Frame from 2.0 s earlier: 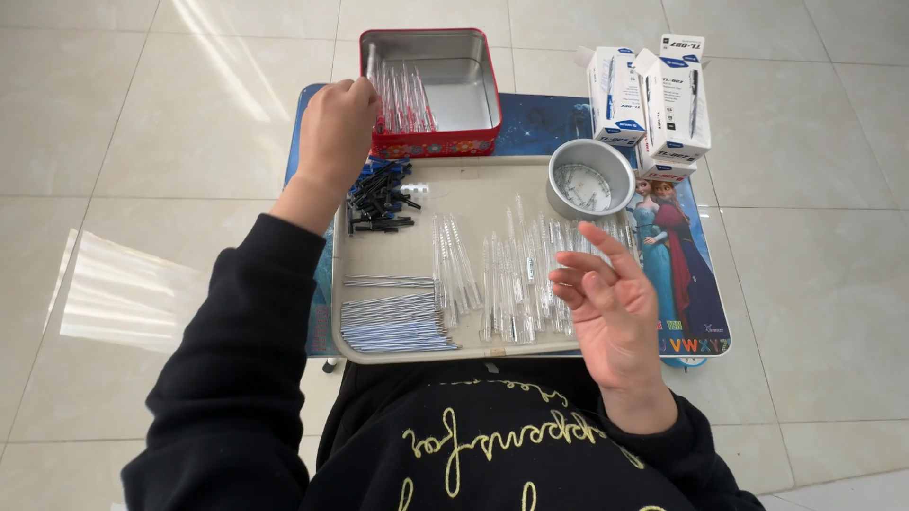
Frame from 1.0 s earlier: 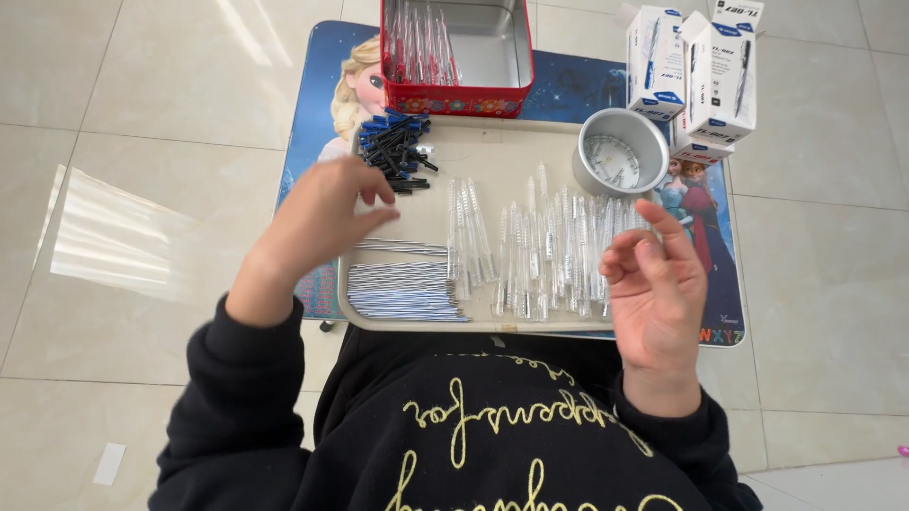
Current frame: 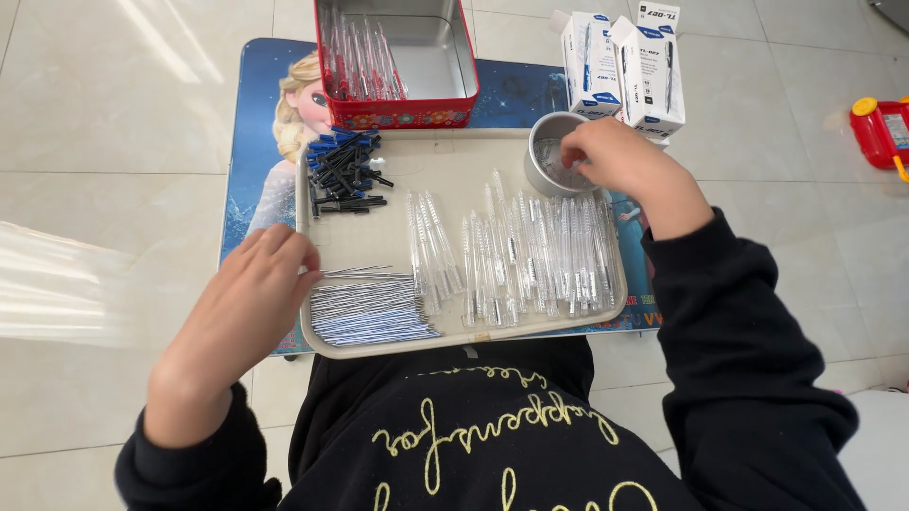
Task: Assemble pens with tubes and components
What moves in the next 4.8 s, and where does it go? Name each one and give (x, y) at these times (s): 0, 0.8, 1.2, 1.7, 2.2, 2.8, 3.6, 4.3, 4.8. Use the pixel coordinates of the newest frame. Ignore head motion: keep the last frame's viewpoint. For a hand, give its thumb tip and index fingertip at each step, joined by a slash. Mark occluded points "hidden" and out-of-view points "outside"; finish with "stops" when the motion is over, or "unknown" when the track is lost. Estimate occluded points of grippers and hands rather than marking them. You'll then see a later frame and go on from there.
striped ink refill: (352, 270) (451, 276) (516, 280) (516, 280) (504, 280) (456, 254) (469, 264) (502, 273) (473, 287)
small metal spring: hidden (587, 153) (564, 240) (550, 243) (529, 252) (475, 221) (491, 232) hidden hidden
clear pen barrel: hidden hidden hidden hidden hidden hidden (515, 215) (565, 172) (552, 226)
left hand: (313, 278)/(308, 273) (367, 287)/(379, 270) (479, 323)/(484, 310) (481, 322)/(483, 311) (478, 318)/(477, 307) (432, 297)/(428, 290) (444, 307)/(443, 299) (475, 314)/(481, 305) (467, 299)/(474, 288)
right hand: (581, 171)/(567, 168) (590, 162)/(580, 144) (573, 243)/(566, 239) (554, 245)/(551, 248) (514, 275)/(503, 273) (483, 251)/(504, 264) (520, 215)/(515, 219) (551, 219)/(542, 224) (510, 263)/(533, 242)

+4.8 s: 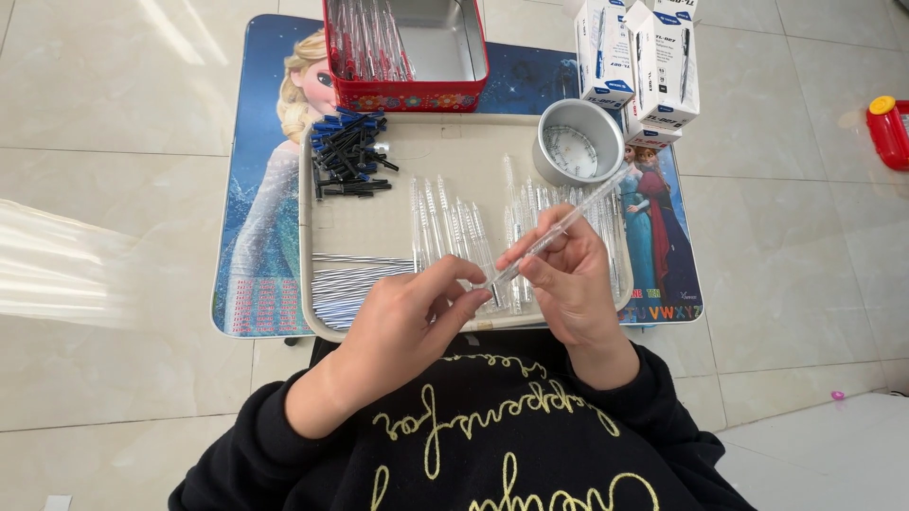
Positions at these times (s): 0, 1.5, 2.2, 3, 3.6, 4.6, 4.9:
striped ink refill: (480, 285) hidden (496, 333) (491, 348) (485, 269) (519, 222) hidden
clear pen barrel: (562, 224) (567, 224) (587, 227) (582, 228) (557, 233) (535, 217) (517, 201)
left hand: (474, 296)/(480, 286) (410, 351)/(421, 336) (449, 331)/(454, 317) (472, 342)/(473, 326) (427, 303)/(427, 299) (386, 215)/(385, 157) (313, 249)/(308, 230)
right hand: (518, 261)/(542, 240) (584, 212)/(566, 208) (604, 217)/(585, 212) (599, 219)/(583, 213) (558, 235)/(544, 230) (534, 214)/(522, 210) (524, 198)/(509, 192)

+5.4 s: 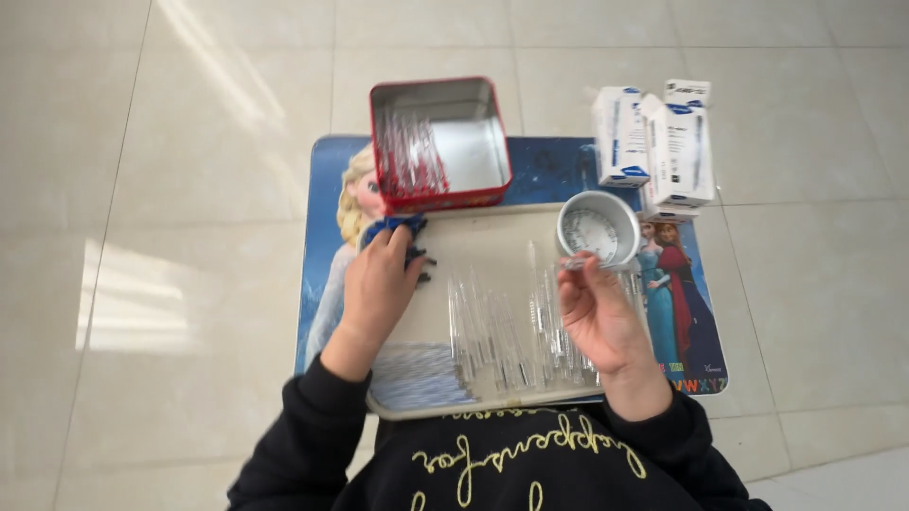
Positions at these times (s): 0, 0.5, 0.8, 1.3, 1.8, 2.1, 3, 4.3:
clear pen barrel: (589, 264) (589, 273) (569, 287) (574, 298) (579, 310) (575, 317) (439, 135) (444, 156)
black pen plunger: hidden (438, 258) (499, 299) (509, 314) (521, 318) (521, 326) hidden (446, 169)
left hand: (420, 265)/(405, 251) (417, 280)/(420, 275) (467, 311)/(479, 309) (475, 322)/(489, 320) (483, 320)/(502, 324) (502, 329)/(511, 320) (434, 163)/(433, 161) (389, 275)/(393, 265)
right hand: (592, 262)/(580, 255) (575, 277)/(565, 266) (553, 292)/(543, 285) (554, 305)/(545, 300) (541, 320)/(540, 312) (531, 334)/(531, 321) (566, 270)/(562, 249) (514, 324)/(507, 302)

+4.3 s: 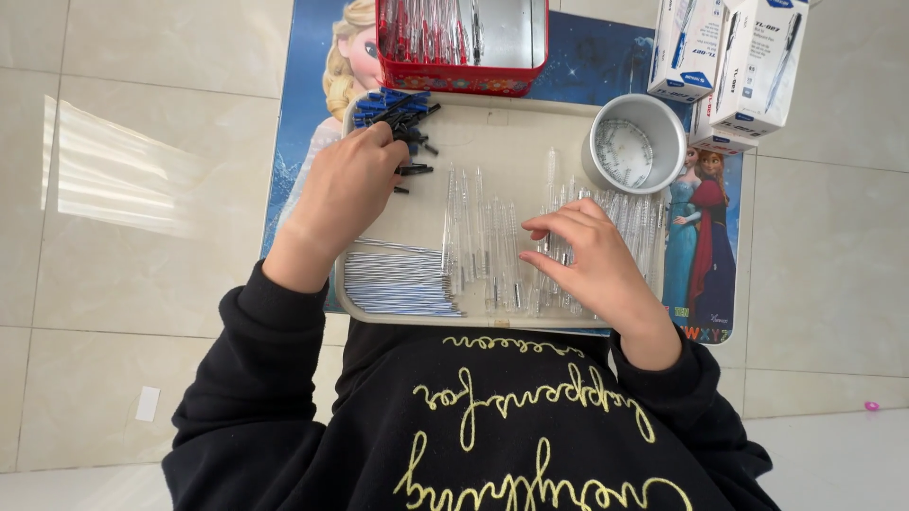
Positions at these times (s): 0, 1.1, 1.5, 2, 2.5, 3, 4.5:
black pen plunger: hidden (449, 225) (404, 203) (414, 217) stops
striped ink refill: hidden hidden hidden hidden hidden (502, 269) (473, 244)
small metal spring: hidden hidden hidden hidden hidden (572, 256) (495, 229)
left hand: (389, 179)/(395, 168) (434, 235)/(432, 221) (386, 216)/(387, 213) (384, 263)/(383, 257) (376, 260)/(372, 259) (460, 301)/(480, 282) (435, 280)/(446, 261)
right hand: (527, 255)/(523, 230) (508, 244)/(514, 251) (616, 163)/(621, 165) (617, 168)/(617, 158) (630, 161)/(632, 148) (579, 251)/(581, 248) (516, 251)/(522, 229)

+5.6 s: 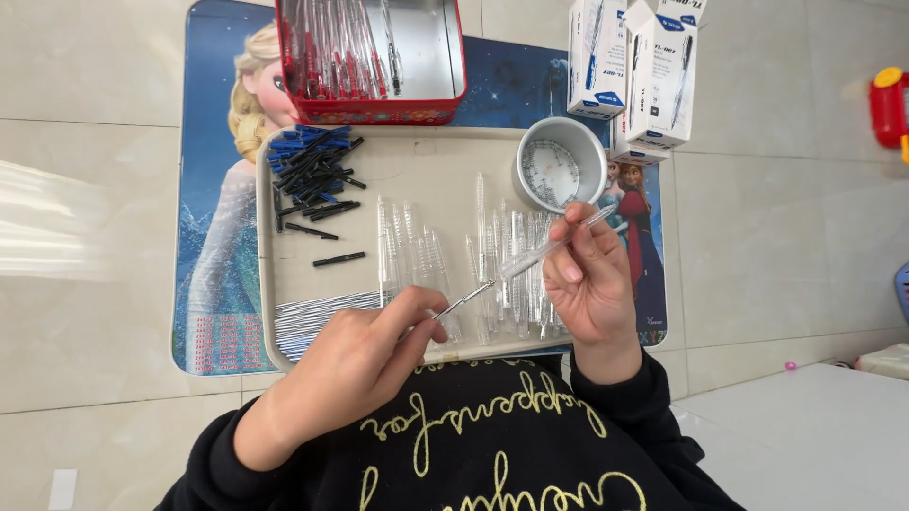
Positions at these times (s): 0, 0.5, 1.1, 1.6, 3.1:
black pen plunger: (338, 258) (338, 258) (338, 258) hidden (454, 273)
striped ink refill: (460, 302) (462, 302) (484, 284) (532, 266) (531, 257)
clear pen barrel: (557, 243) (550, 244) (549, 253) (538, 259) (545, 254)
left hand: (428, 332)/(438, 309) (432, 328)/(439, 306) (430, 308)/(443, 293) (387, 295)/(401, 213) (414, 287)/(416, 280)
right hand: (580, 230)/(570, 220) (573, 233)/(562, 224) (546, 256)/(536, 266) (550, 257)/(536, 234) (539, 263)/(533, 246)

